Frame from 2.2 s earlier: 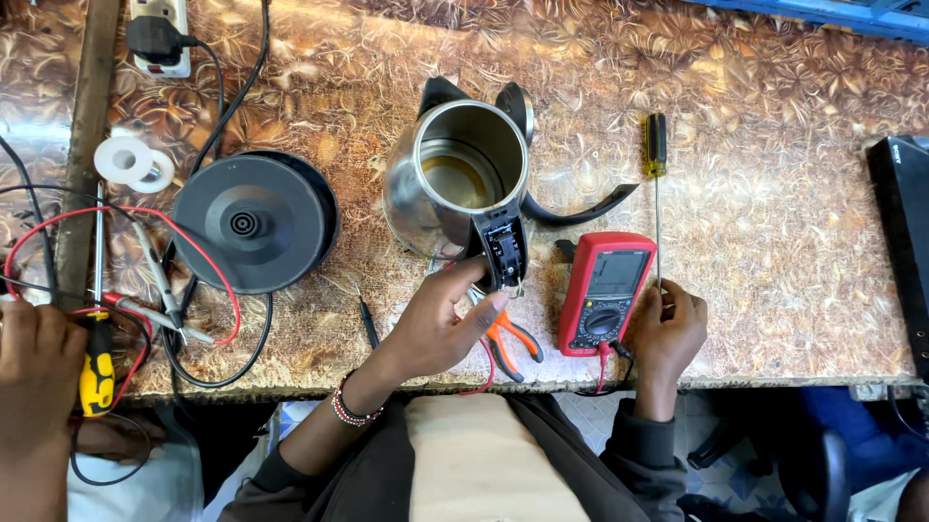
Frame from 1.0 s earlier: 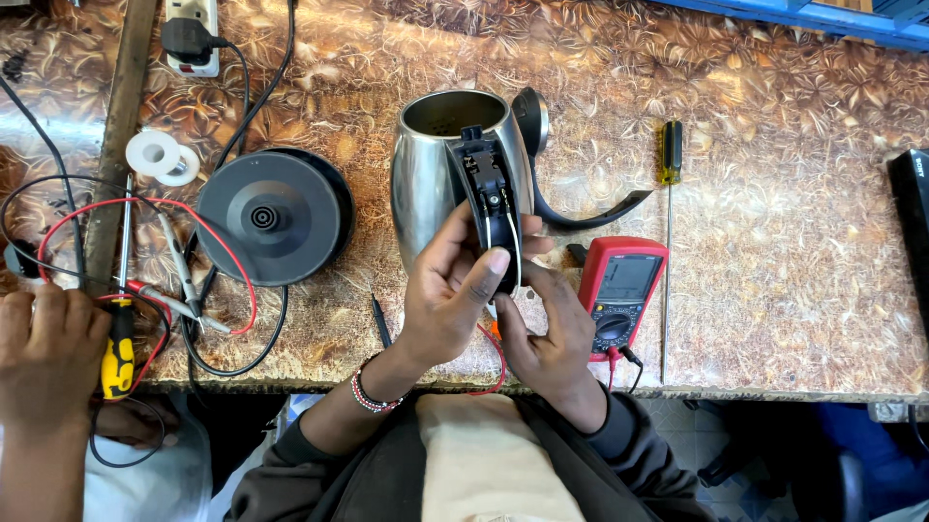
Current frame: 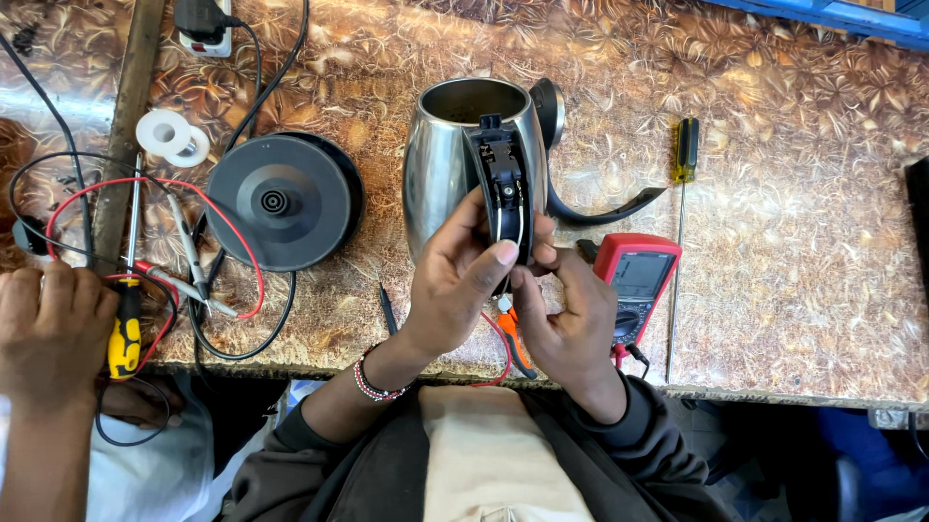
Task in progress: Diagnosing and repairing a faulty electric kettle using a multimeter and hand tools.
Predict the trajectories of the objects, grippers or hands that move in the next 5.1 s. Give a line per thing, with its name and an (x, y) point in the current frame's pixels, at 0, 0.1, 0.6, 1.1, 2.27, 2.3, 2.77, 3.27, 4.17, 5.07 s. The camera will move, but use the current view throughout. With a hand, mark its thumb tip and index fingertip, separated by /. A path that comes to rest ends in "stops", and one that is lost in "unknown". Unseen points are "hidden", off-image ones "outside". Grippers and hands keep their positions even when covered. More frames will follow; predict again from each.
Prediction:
stainless steel electric kettle: (475, 171) (474, 172) (461, 166) (467, 160) (461, 156) (461, 156) (460, 161) (453, 173) (473, 188) (478, 199)
left hand: (510, 255)/(517, 189) (517, 257)/(517, 195) (504, 219)/(524, 208) (514, 215)/(525, 194) (495, 192)/(499, 135) (494, 192)/(499, 135) (495, 195)/(501, 135) (493, 218)/(501, 152) (485, 305)/(486, 257) (543, 330)/(547, 276)
right hand: (525, 267)/(528, 265) (522, 271)/(525, 269) (504, 282)/(522, 261) (513, 270)/(534, 247) (492, 290)/(503, 284) (493, 289)/(502, 284) (570, 378)/(572, 379) outside (546, 291)/(533, 265) (552, 222)/(556, 189)

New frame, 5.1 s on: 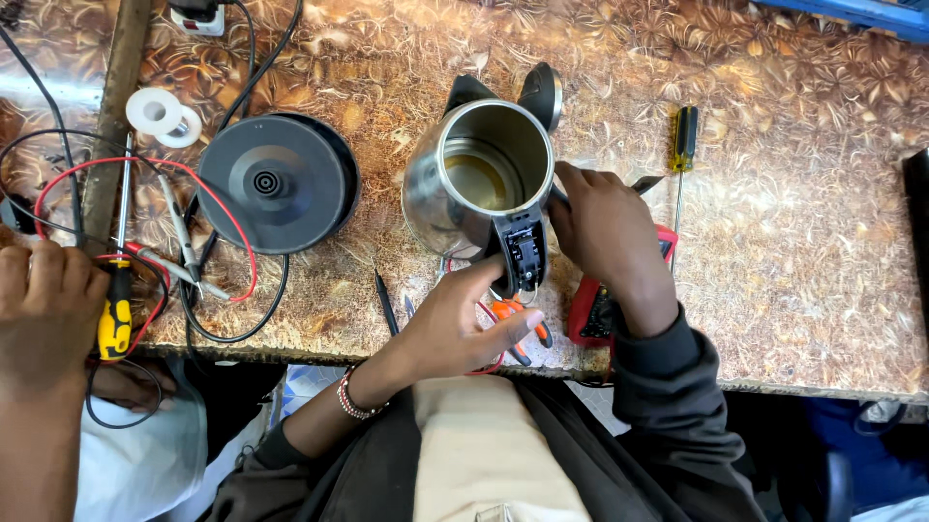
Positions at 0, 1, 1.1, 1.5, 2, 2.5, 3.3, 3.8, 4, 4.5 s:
stainless steel electric kettle: (476, 181) (469, 179) (475, 178) (467, 182) (470, 181) (470, 177) (436, 170) (469, 168) (460, 155) (456, 109)
black kettle lid with handle cover: (553, 167) (644, 78) (661, 90) (552, 196) (540, 199) (564, 186) (532, 156) (548, 141) stops
left hand: (540, 314)/(545, 261) (547, 313)/(549, 222) (555, 317)/(555, 222) (535, 287)/(562, 242) (526, 274)/(553, 212) (539, 294)/(553, 227) (451, 305)/(470, 257) (489, 292)/(497, 259) (486, 275)/(505, 253) (333, 72)/(376, 69)
right hand: (551, 209)/(556, 176) (686, 168)/(672, 137) (713, 198)/(691, 165) (631, 285)/(598, 244) (563, 308)/(589, 233) (600, 276)/(633, 230) (518, 210)/(546, 163) (525, 242)/(555, 183) (522, 247)/(544, 194) (508, 242)/(536, 184)

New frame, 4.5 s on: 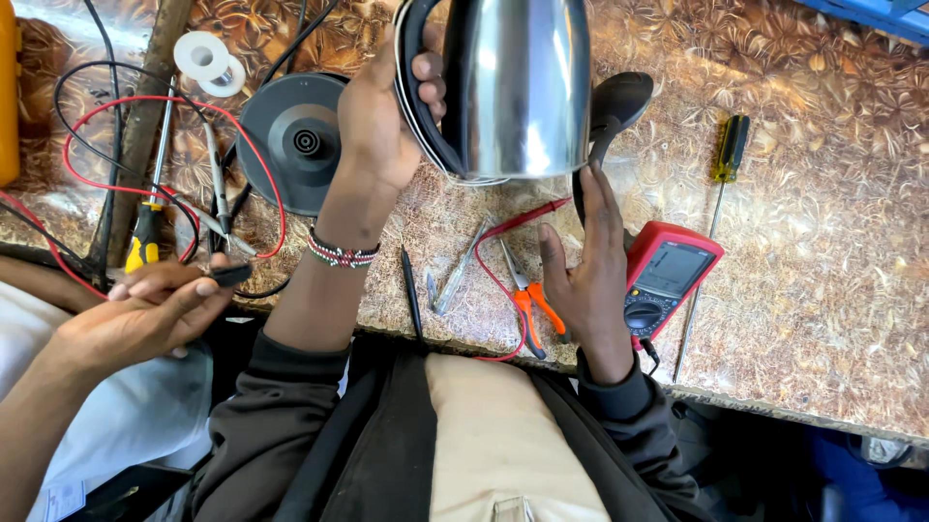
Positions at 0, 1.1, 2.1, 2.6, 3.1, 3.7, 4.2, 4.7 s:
stainless steel electric kettle: (511, 87) (490, 103) stops
black multimeter probe: (411, 290) (411, 290) (419, 228) (437, 240) (455, 241) stops
red multimeter probe: (525, 218) (536, 215) (519, 212) (569, 246) (556, 253) (548, 244) stops
small black plastic switch cap: (229, 273) (360, 253) stops
left hand: (391, 33)/(433, 37) (391, 297)/(409, 297) (449, 238)/(436, 224) (467, 227)/(451, 216) (481, 212)/(472, 209) stops
right hand: (546, 230)/(582, 174) (513, 234)/(508, 225) (528, 218)/(522, 203) (643, 272)/(548, 228) (532, 231)/(534, 206) (515, 219)/(527, 208) stops

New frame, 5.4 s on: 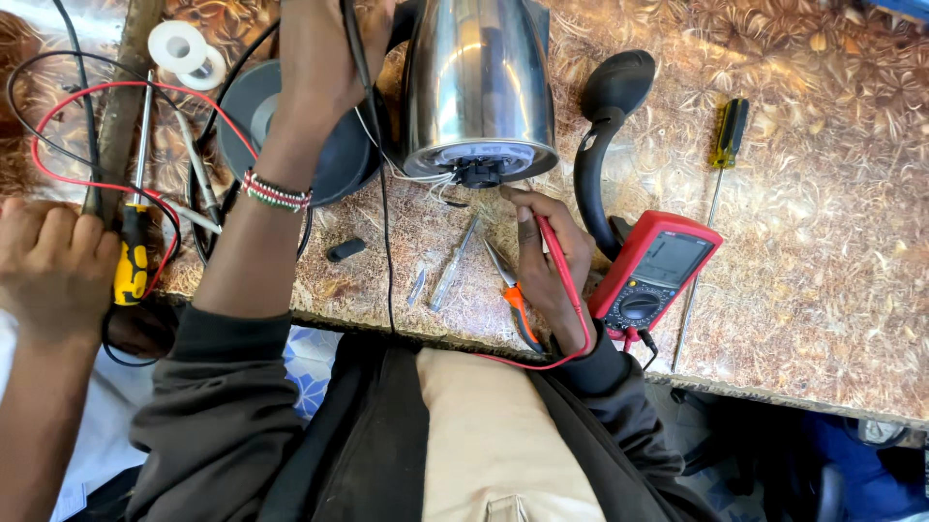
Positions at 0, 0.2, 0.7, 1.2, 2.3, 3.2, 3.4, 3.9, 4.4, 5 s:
black multimeter probe: (357, 51) (383, 38) (377, 33) (377, 38) (440, 251) (437, 247) (437, 246) (434, 244) (434, 244) (434, 251)
red multimeter probe: (556, 257) (558, 251) (558, 250) (559, 253) (544, 236) (535, 235) (534, 236) (534, 238) (534, 238) (533, 249)
left hand: (382, 7)/(353, 7) (410, 23)/(392, 2) (409, 24)/outside (402, 10)/outside (469, 218)/(453, 207) (468, 209)/(455, 205) (467, 208)/(454, 203) (465, 204)/(454, 201) (466, 203)/(455, 199) (469, 215)/(455, 206)
right hand: (526, 208)/(513, 196) (532, 207)/(521, 193) (529, 206)/(521, 188) (532, 209)/(520, 187) (508, 212)/(526, 202) (498, 214)/(511, 203) (498, 214)/(509, 203) stops

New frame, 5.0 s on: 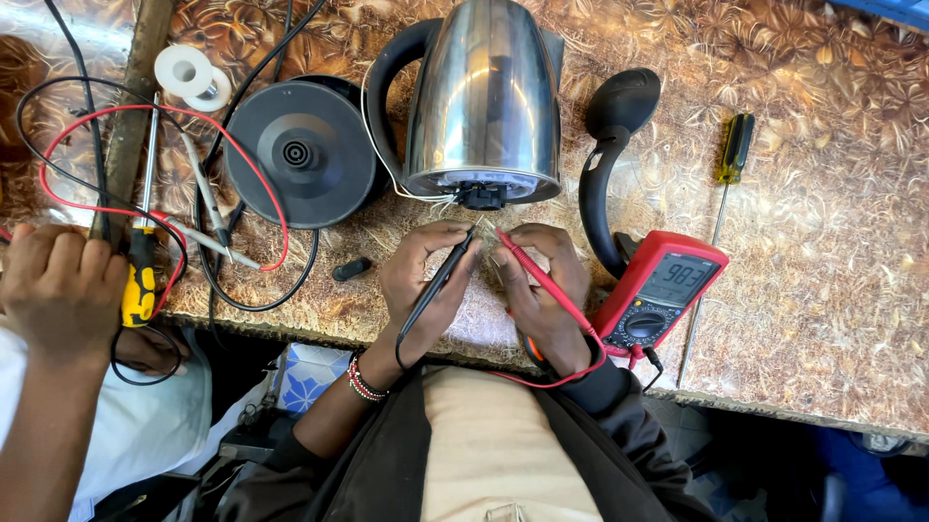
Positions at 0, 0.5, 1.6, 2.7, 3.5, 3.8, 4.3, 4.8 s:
black multimeter probe: (441, 278) (441, 273) (440, 266) (360, 286) (398, 269) (400, 277) (397, 290) (396, 259)
red multimeter probe: (540, 276) (544, 264) (548, 261) (633, 267) (524, 260) stops
left hand: (476, 241)/(462, 234) (474, 236)/(462, 231) (476, 230)/(465, 227) (395, 259)/(404, 220) (428, 229)/(415, 224) (431, 238)/(418, 231) (429, 246)/(407, 243) (431, 221)/(414, 213)
right hand: (504, 248)/(514, 237) (508, 239)/(521, 230) (510, 236)/(522, 227) (683, 262)/(599, 224) (487, 233)/(502, 220) (492, 228)/(508, 215) (494, 226)/(509, 214) (486, 227)/(498, 216)

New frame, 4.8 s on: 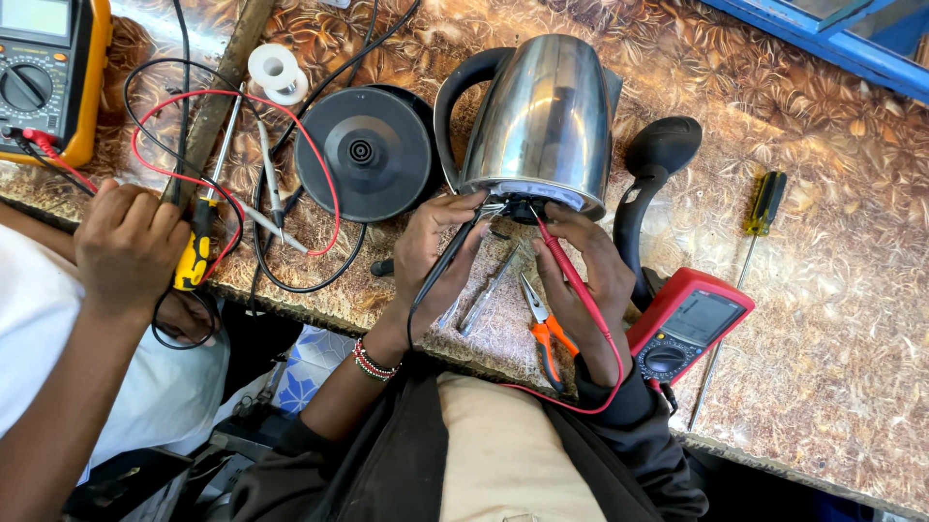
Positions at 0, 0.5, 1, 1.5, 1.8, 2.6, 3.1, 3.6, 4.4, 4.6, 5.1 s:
stainless steel electric kettle: (539, 125) (539, 125) (539, 125) (539, 125) (539, 125) (539, 125) (540, 136) (561, 140) (544, 165) (551, 184) (551, 196)
black multimeter probe: (447, 257) (447, 254) (446, 251) (444, 253) (442, 253) (443, 258) (426, 101) (425, 79) (483, 291) (491, 299) (490, 306)
red multimeter probe: (568, 270) (565, 267) (566, 261) (572, 261) (573, 261) (602, 268) (622, 241) (644, 255) (597, 291) (626, 318) (628, 304)
left hand: (484, 225)/(470, 216) (485, 224)/(470, 214) (484, 223)/(470, 213) (482, 222)/(469, 213) (483, 221)/(470, 213) (482, 225)/(466, 216) (454, 75)/(458, 58) (485, 64)/(469, 59) (562, 263)/(512, 239) (552, 286)/(528, 260) (525, 297)/(512, 265)
right hand: (535, 238)/(549, 228) (531, 233)/(541, 221) (527, 230)/(539, 219) (530, 229)/(541, 217) (530, 228)/(541, 219) (555, 234)/(561, 219) (585, 219)/(609, 183) (598, 223)/(648, 189) (573, 264)/(606, 217) (594, 288)/(617, 237) (615, 269)/(627, 223)

